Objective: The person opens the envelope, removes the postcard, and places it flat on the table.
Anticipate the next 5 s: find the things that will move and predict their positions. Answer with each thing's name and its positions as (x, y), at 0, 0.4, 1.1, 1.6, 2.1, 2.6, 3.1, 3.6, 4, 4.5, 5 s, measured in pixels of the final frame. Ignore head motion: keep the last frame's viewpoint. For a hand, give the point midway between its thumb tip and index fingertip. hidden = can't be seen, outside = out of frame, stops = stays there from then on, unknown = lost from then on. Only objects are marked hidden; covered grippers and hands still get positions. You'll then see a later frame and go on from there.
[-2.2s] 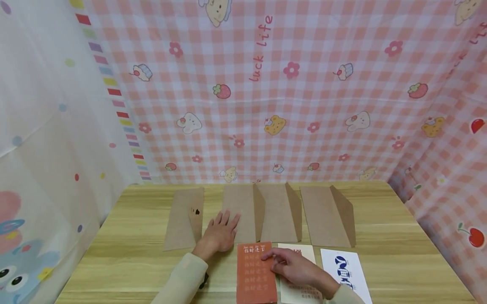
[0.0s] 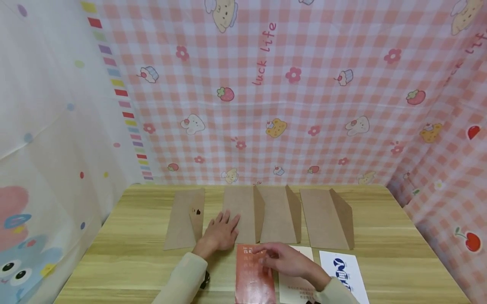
left hand: (237, 219) (234, 219) (194, 209) (180, 217) (183, 221) stops
right hand: (254, 253) (250, 253) (238, 241) (225, 233) (214, 223) (205, 222) (199, 224) stops

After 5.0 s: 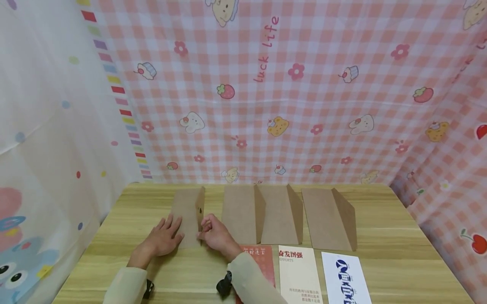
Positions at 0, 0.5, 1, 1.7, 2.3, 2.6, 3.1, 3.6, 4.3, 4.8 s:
right hand: (200, 227) (200, 226) (201, 222) (206, 218) (202, 215) (201, 217) stops

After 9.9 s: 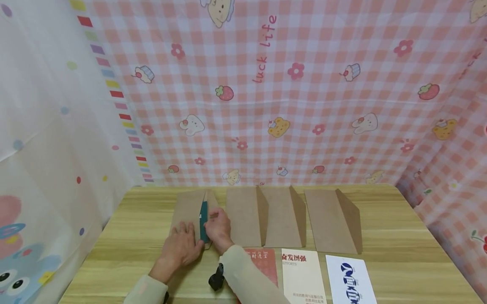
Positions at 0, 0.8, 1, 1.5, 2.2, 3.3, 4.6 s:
dark green postcard with white text: (203, 221) (206, 222) (206, 222) (208, 222) (210, 222) (211, 223) (213, 224)
right hand: (209, 216) (211, 215) (210, 215) (212, 214) (215, 216) (216, 218) (219, 221)

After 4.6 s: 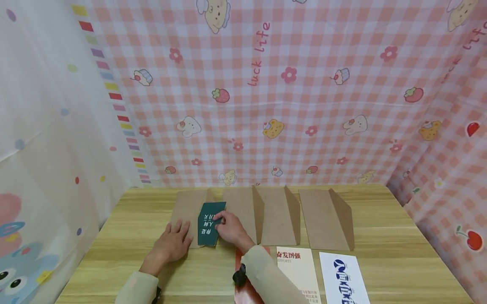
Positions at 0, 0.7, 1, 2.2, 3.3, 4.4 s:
dark green postcard with white text: (210, 224) (210, 224) (211, 224) (217, 220) (218, 242) (212, 274)
right hand: (215, 220) (216, 220) (216, 220) (222, 216) (225, 236) (220, 263)

